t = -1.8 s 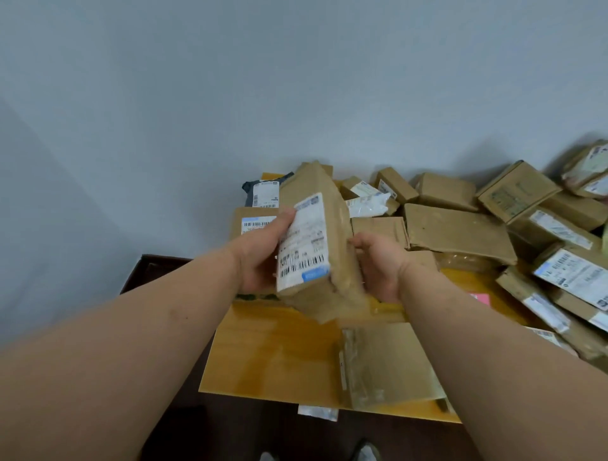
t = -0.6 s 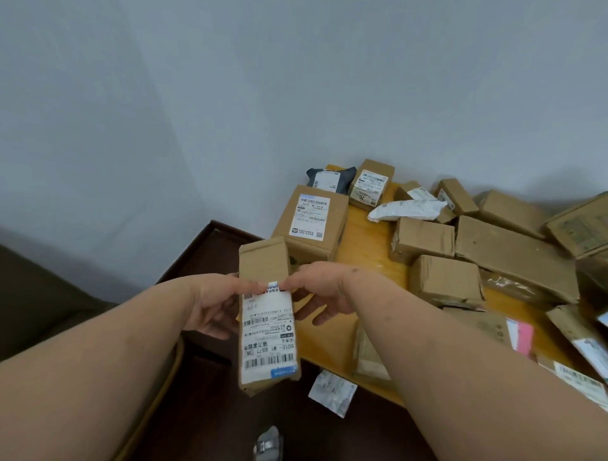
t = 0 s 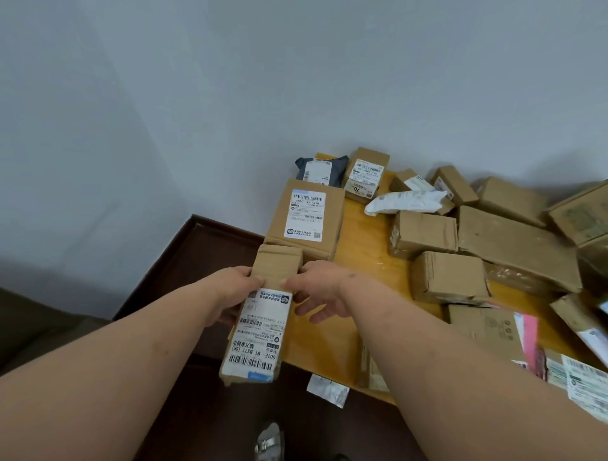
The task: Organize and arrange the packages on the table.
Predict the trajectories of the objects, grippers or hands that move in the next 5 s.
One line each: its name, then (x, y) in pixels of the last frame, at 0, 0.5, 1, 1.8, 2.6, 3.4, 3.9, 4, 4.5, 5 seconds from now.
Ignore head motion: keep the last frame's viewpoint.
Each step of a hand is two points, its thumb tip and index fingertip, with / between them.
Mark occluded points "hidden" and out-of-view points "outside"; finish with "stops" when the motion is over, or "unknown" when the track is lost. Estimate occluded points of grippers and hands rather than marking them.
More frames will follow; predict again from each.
long narrow cardboard box with label: (261, 316) (282, 303) (270, 306) stops
large cardboard box with white label: (306, 219) (306, 219) (306, 219) (306, 219) (306, 219) (306, 219) (306, 219) (306, 219) (311, 206) (318, 198)
dark gray plastic mailer: (320, 171) (320, 171) (320, 171) (320, 169) (324, 162) (363, 216) (351, 295) stops
small cardboard box with orange-logo label: (366, 174) (366, 174) (366, 174) (366, 167) (371, 153) (420, 179) (406, 179) (399, 175) (364, 145) (334, 148)
left hand: (262, 277)/(267, 277) (278, 255)/(269, 257) (276, 192)/(266, 194) (315, 165)/(304, 169) (315, 153)/(314, 156) (362, 191)/(368, 193) (360, 169)/(356, 171) (340, 157)/(336, 148) (318, 190)/(303, 160) (325, 178)/(307, 150)
right hand: (280, 285)/(288, 283) (301, 262)/(307, 266) (341, 207)/(341, 215) (341, 167)/(364, 160) (348, 160)/(371, 143) (400, 170)/(425, 155) (387, 171)/(409, 156) (381, 168)/(403, 152) (340, 141)/(368, 130) (328, 161)/(336, 166)

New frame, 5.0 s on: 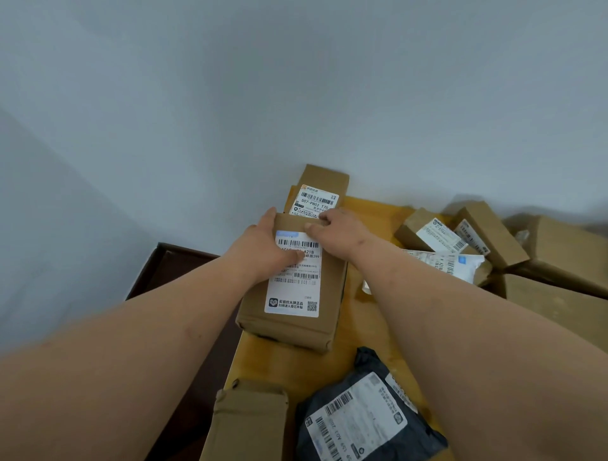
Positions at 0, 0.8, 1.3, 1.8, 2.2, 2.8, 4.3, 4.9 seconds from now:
large cardboard box with white label: (295, 280) (295, 279) (300, 297) stops
medium taped cardboard box: outside outside outside outside outside outside (406, 281) (409, 196)
left hand: (302, 253)/(272, 205) (296, 256)/(261, 213) (249, 405)/(234, 342) (239, 379)/(229, 363) (232, 373)/(209, 320) outside/(374, 426) (412, 254)/(408, 286) (389, 173)/(360, 165)
right hand: (305, 222)/(317, 219) (322, 227)/(345, 212) (317, 325)/(351, 347) (258, 398)/(275, 394) (330, 436)/(344, 411) outside (498, 314)/(459, 314) (455, 215)/(442, 215)

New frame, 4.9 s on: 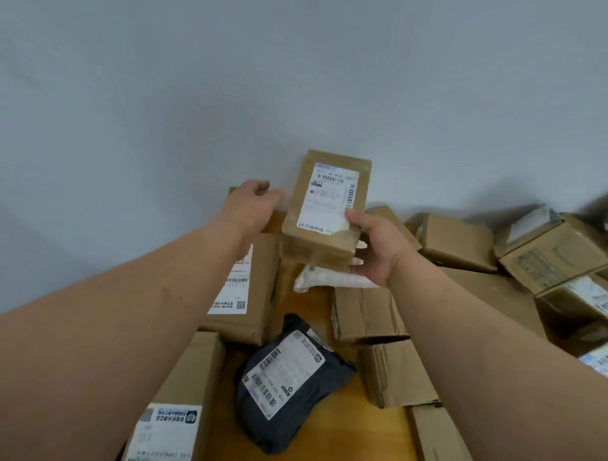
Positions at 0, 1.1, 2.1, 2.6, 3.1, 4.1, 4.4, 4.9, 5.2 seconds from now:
small cardboard box with orange-logo label: (242, 213) (242, 213) (229, 214) (232, 217) (230, 218) (255, 175) (308, 197) (306, 221) (308, 220)
medium taped cardboard box: (326, 206) (309, 207) (276, 222) (279, 222) (274, 221) (252, 219) stops
left hand: (285, 188)/(270, 184) (253, 249)/(249, 243) (238, 237)/(224, 232) (226, 224)/(220, 233) (229, 223)/(214, 227) (238, 171)/(230, 180) (287, 195)/(276, 199) (290, 232)/(276, 216) (304, 241)/(289, 221)
right hand: (343, 216)/(339, 217) (328, 208)/(328, 209) (295, 223)/(295, 218) (282, 236)/(301, 226) (277, 235)/(296, 225) (295, 177)/(295, 191) (317, 194)/(329, 201) (351, 234)/(354, 221) (337, 298)/(339, 250)

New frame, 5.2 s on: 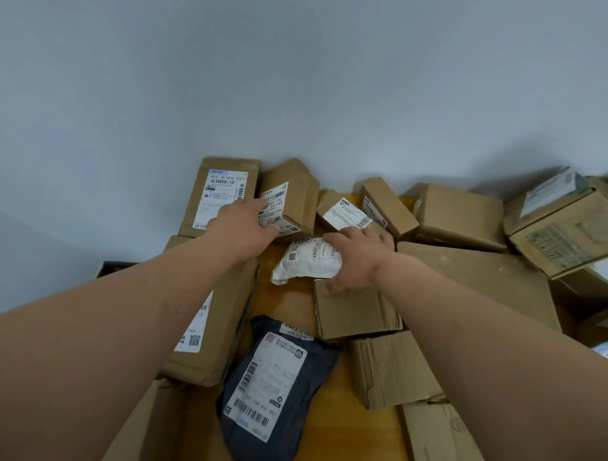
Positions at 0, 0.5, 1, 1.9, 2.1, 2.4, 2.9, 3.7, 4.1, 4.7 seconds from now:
white padded mailer: (313, 259) (347, 246) (353, 368) (354, 448) stops
small cardboard box with red-marked label: (356, 309) (356, 309) (356, 309) (351, 301) (349, 296) (329, 279) (329, 278) (337, 269) (304, 277) (286, 274)
left hand: (280, 225)/(265, 201) (295, 218)/(287, 210) (323, 335)/(315, 339) (338, 344)/(328, 270) (343, 336)/(334, 267) (323, 278)/(308, 292) (306, 269)/(313, 290) (311, 283)/(319, 271) (299, 284)/(289, 274) (283, 267)/(270, 240)
right hand: (320, 288)/(324, 232) (354, 237)/(357, 230) (369, 351)/(370, 329) (378, 324)/(377, 279) (362, 302)/(360, 268) (356, 272)/(360, 243) (332, 267)/(344, 246) (374, 232)/(355, 301) (319, 286)/(330, 292) (302, 240)/(310, 228)

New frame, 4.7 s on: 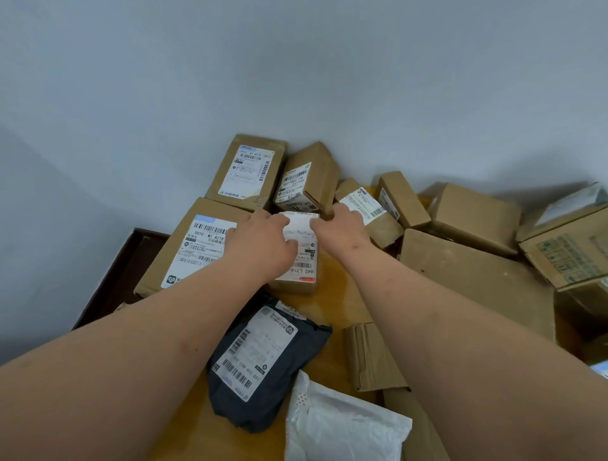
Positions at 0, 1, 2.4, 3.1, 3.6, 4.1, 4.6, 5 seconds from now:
slim cardboard box with wraparound label: (368, 211) (356, 198) (339, 191) stops
small flat cardboard box: (402, 200) (402, 200) (394, 190) (365, 208) (333, 267) (325, 266) (337, 271) (337, 271)
small worn plain cardboard box: (372, 356) (372, 356) (372, 356) (372, 356) (372, 356) (372, 356) (380, 358) (394, 353)
left hand: (293, 237)/(286, 213) (286, 209)/(280, 181) (301, 209)/(300, 188) (326, 246)/(316, 197) (293, 274)/(303, 220) (261, 289)/(294, 236) (304, 297)/(317, 245) (339, 297)/(348, 253)
right hand: (315, 217)/(325, 209) (349, 211)/(355, 195) (388, 215)/(393, 186) (384, 202)/(386, 194) (349, 264)/(350, 258) (339, 283)/(349, 258) (355, 376)/(354, 307) (436, 319)/(448, 270)

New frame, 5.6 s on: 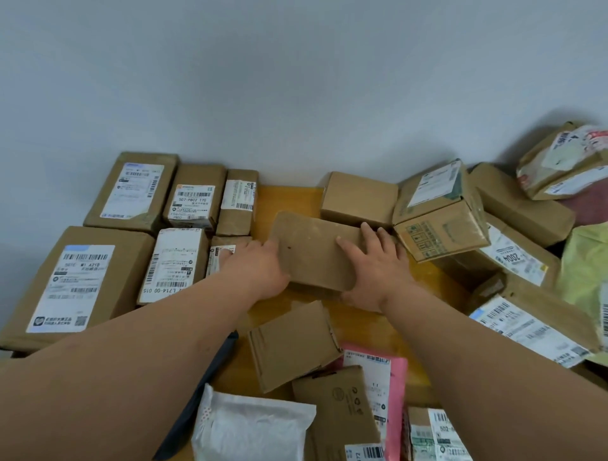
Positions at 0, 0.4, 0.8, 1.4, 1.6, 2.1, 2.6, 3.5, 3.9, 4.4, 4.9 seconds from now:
large flat cardboard box with blue-edged label: (328, 253) (326, 258) (328, 261) (318, 215) (293, 198) (281, 220) stops
cardboard box with yellow-marked label: (360, 200) (360, 200) (360, 200) (360, 200) (360, 200) (360, 200) (361, 193) (356, 200) (344, 183) (348, 189) (338, 202)
left hand: (289, 272)/(277, 239) (281, 194)/(266, 184) (276, 231)/(263, 213) (275, 179)/(265, 166) (261, 180)/(252, 164) (271, 225)/(259, 204) (291, 222)/(271, 192) (276, 231)/(277, 201) (315, 200)/(299, 173) (330, 203)/(322, 162) (331, 226)/(331, 201)
right hand: (333, 293)/(337, 234) (334, 247)/(332, 233) (328, 217)/(342, 215) (305, 201)/(324, 160) (301, 173)/(318, 155) (283, 190)/(299, 194) (326, 199)/(327, 183) (332, 194)/(354, 163) (355, 157)/(342, 169) (353, 172)/(350, 179) (354, 198)/(351, 178)

